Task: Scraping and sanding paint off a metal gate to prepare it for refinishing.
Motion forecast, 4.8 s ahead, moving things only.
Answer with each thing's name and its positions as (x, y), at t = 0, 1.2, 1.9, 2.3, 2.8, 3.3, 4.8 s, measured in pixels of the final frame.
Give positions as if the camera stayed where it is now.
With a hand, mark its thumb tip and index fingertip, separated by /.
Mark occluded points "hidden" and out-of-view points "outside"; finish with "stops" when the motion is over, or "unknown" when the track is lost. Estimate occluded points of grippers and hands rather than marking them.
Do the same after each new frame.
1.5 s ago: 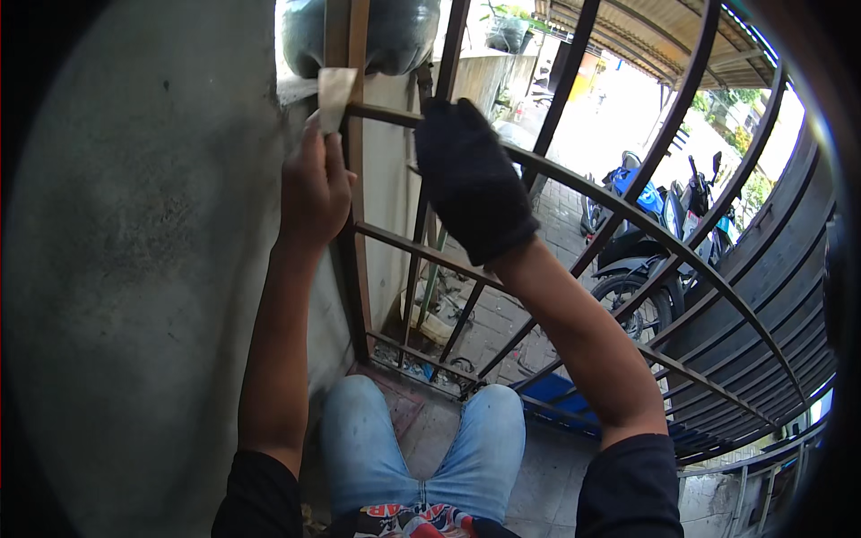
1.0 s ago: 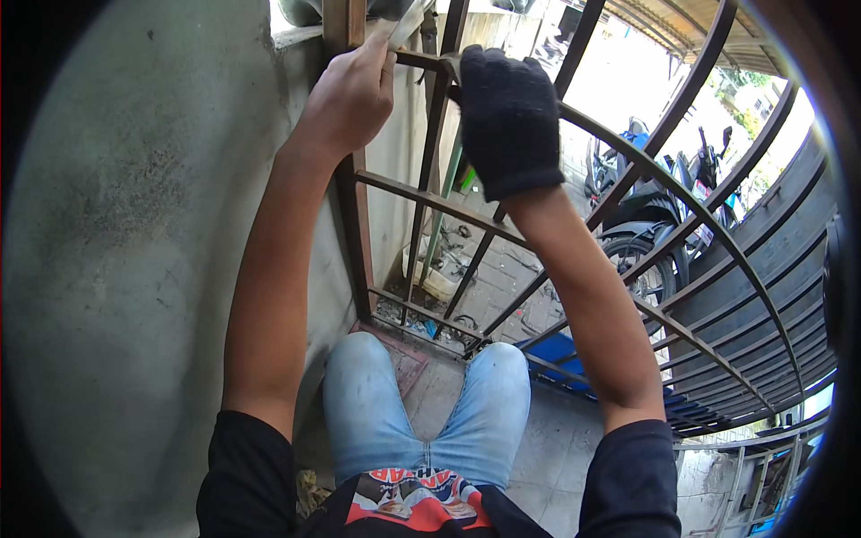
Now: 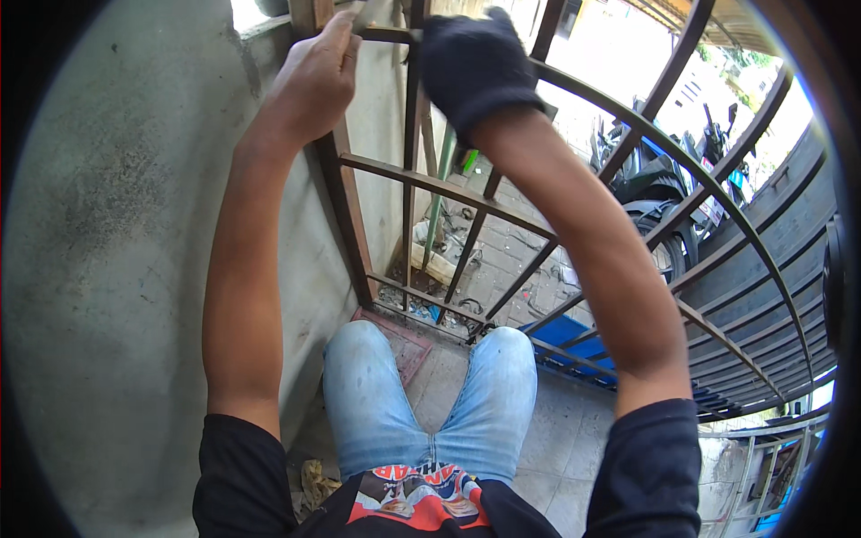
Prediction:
metal putty knife with wooden handle: (350, 22) (315, 65) (392, 77) (396, 124) (447, 124) (442, 98) (348, 81)
brown piece of sandpaper: (417, 36) (380, 22) (424, 34) (476, 53) (573, 93) (555, 104) (438, 48)
left hand: (360, 37)/(354, 17) (323, 98)/(312, 61) (398, 100)/(403, 94) (371, 104)/(417, 106) (421, 95)/(457, 99) (405, 72)/(442, 74) (326, 66)/(357, 68)
right hand: (429, 48)/(440, 43) (430, 113)/(380, 43) (494, 66)/(447, 30) (518, 85)/(485, 41) (598, 75)/(585, 34) (582, 74)/(567, 46) (474, 71)/(449, 53)

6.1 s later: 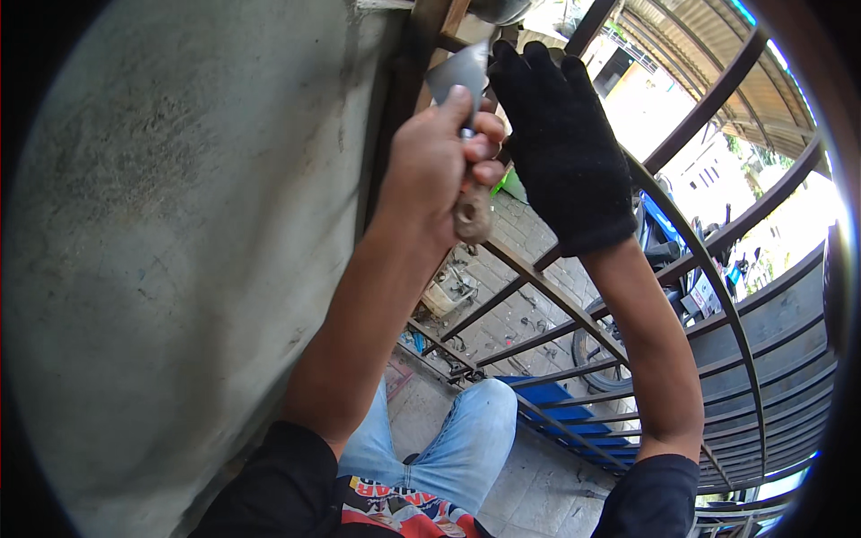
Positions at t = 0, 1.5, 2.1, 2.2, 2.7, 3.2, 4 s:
metal putty knife with wooden handle: (465, 130) (491, 159) (455, 132) (411, 147) (376, 142) (420, 159) (467, 74)
brown piece of sandpaper: hidden (606, 173) (608, 61) (548, 47) outside outside outside
left hand: (458, 85)/(481, 106) (507, 129)/(516, 157) (455, 87)/(475, 120) (409, 103)/(433, 131) (369, 92)/(401, 121) (390, 124)/(422, 150) (451, 87)/(425, 93)
right hand: (530, 139)/(505, 74) (624, 226)/(644, 181) (600, 98)/(620, 113) (524, 65)/(547, 90) outside outside outside

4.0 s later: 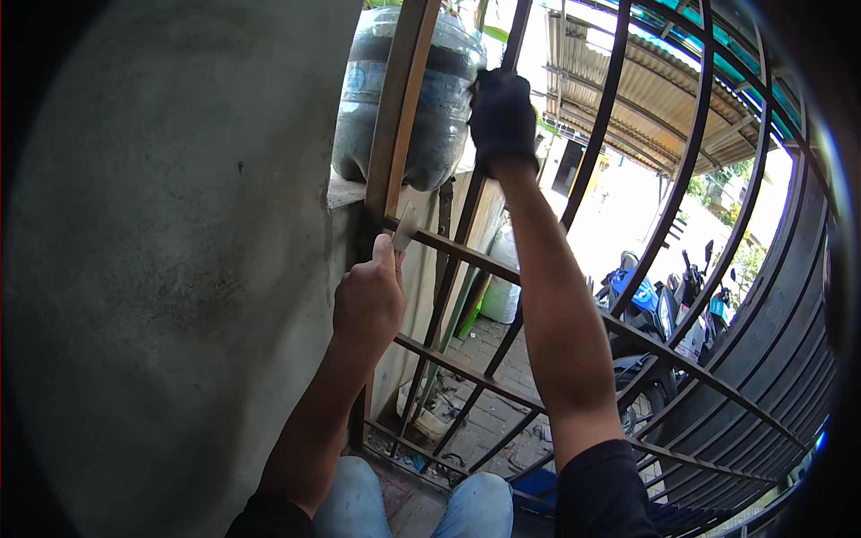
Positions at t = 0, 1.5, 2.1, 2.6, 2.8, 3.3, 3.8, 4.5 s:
metal putty knife with wooden handle: (401, 242) (414, 217) (412, 196) (401, 199) (386, 203) (396, 196) stops
brown piece of sandpaper: (478, 89) hidden hidden hidden hidden (448, 136) (436, 137) (444, 132)
left hand: (391, 255)/(377, 261) (409, 230)/(395, 238) (391, 215)/(391, 210) (394, 217)/(385, 213) (379, 217)/(370, 213) (388, 208)/(376, 204) (365, 222)/(362, 211) (385, 209)/(365, 208)
right hand: (467, 85)/(477, 83) (476, 102)/(489, 92) (455, 134)/(466, 123) (455, 127)/(456, 124) (437, 150)/(448, 127) (453, 130)/(457, 130) (443, 123)/(443, 128) (438, 149)/(444, 142)

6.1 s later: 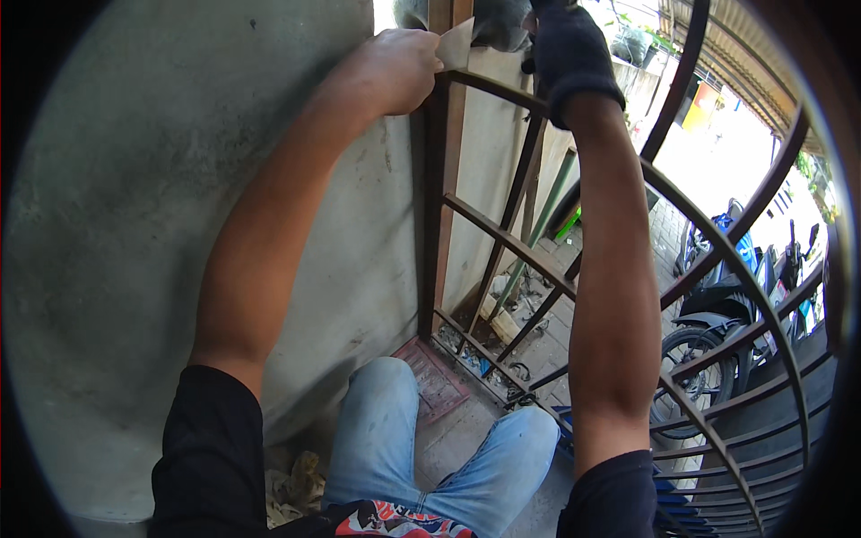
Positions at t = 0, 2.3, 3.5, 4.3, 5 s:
metal putty knife with wooden handle: (448, 50) (493, 136) (525, 174) (515, 177) (575, 216)
brown piece of sandpaper: (530, 23) outside outside (730, 271) (715, 245)
left hand: (448, 66)/(430, 66) (481, 137)/(469, 149) (512, 177)/(495, 192) (514, 190)/(510, 199) (557, 215)/(553, 223)
right hand: (530, 19)/(533, 12) outside outside (748, 276)/(732, 276) (729, 246)/(711, 242)

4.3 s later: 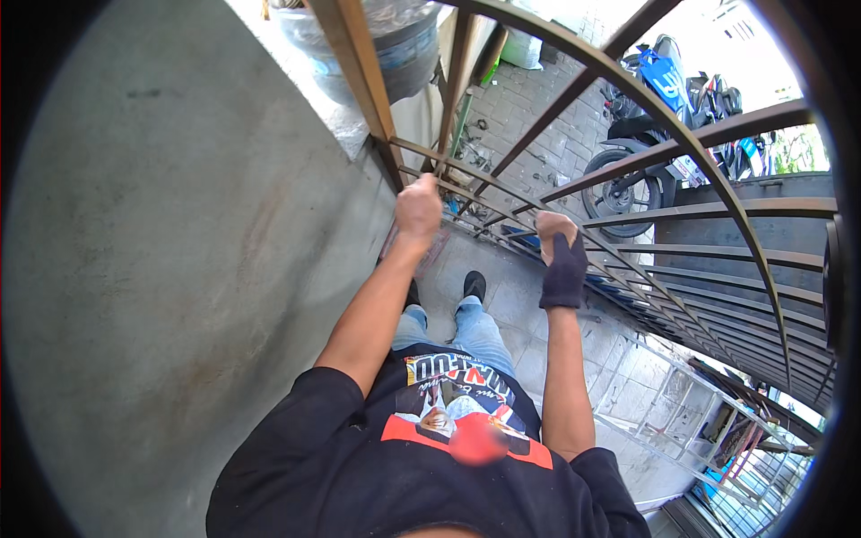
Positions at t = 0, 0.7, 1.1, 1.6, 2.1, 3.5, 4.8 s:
metal putty knife with wooden handle: (436, 175) (473, 189) (476, 197) (459, 186) (428, 167) (438, 166) (441, 160)
brown piece of sandpaper: (554, 229) (548, 214) (554, 144) (529, 121) (531, 109) (527, 98) (492, 142)
left hand: (437, 186)/(436, 191) (463, 194)/(462, 198) (462, 200)/(460, 204) (447, 186)/(444, 192) (433, 180)/(431, 185) (445, 171)/(439, 179) (443, 168)/(435, 175)
right hand: (561, 236)/(559, 227) (555, 217)/(549, 208) (560, 148)/(547, 138) (501, 117)/(512, 126) (500, 110)/(509, 124) (501, 104)/(513, 108) (476, 138)/(489, 142)

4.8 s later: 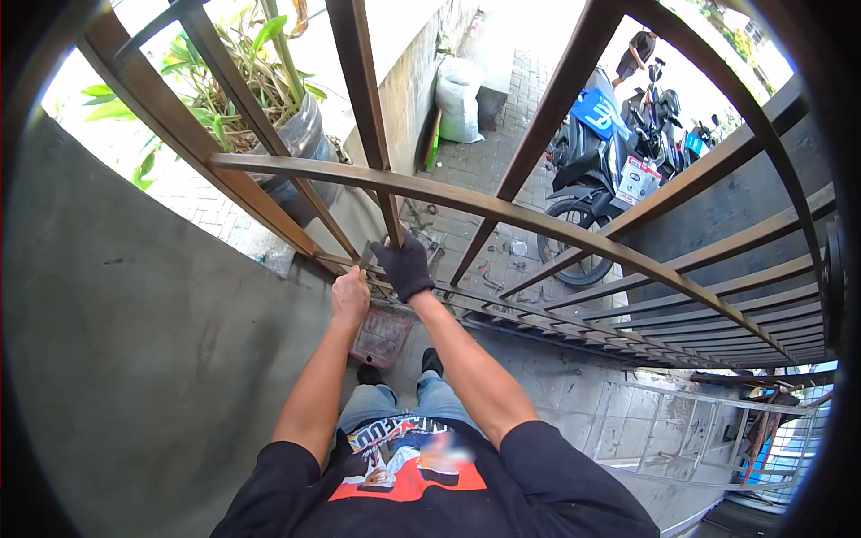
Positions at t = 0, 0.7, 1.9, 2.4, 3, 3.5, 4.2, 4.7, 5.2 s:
metal putty knife with wooden handle: (363, 262) (364, 260) (373, 261) (359, 262) (364, 260) (367, 258) (366, 259) (379, 259) (388, 255)
brown piece of sandpaper: (390, 242) (401, 190) (412, 241) (389, 236) hidden hidden (405, 208) hidden hidden
left hand: (365, 270)/(361, 277) (362, 272)/(357, 280) (372, 266)/(366, 274) (358, 272)/(353, 278) (362, 285)/(351, 267) (369, 268)/(363, 269) (365, 263)/(359, 270) (378, 267)/(373, 273) (390, 273)/(385, 277)
right hand: (375, 242)/(388, 242) (359, 206)/(375, 212) (385, 249)/(399, 251) (371, 236)/(384, 234) (360, 200)/(383, 189) (383, 221)/(400, 221) (379, 218)/(389, 218) (425, 195)/(421, 187) (431, 214)/(436, 217)

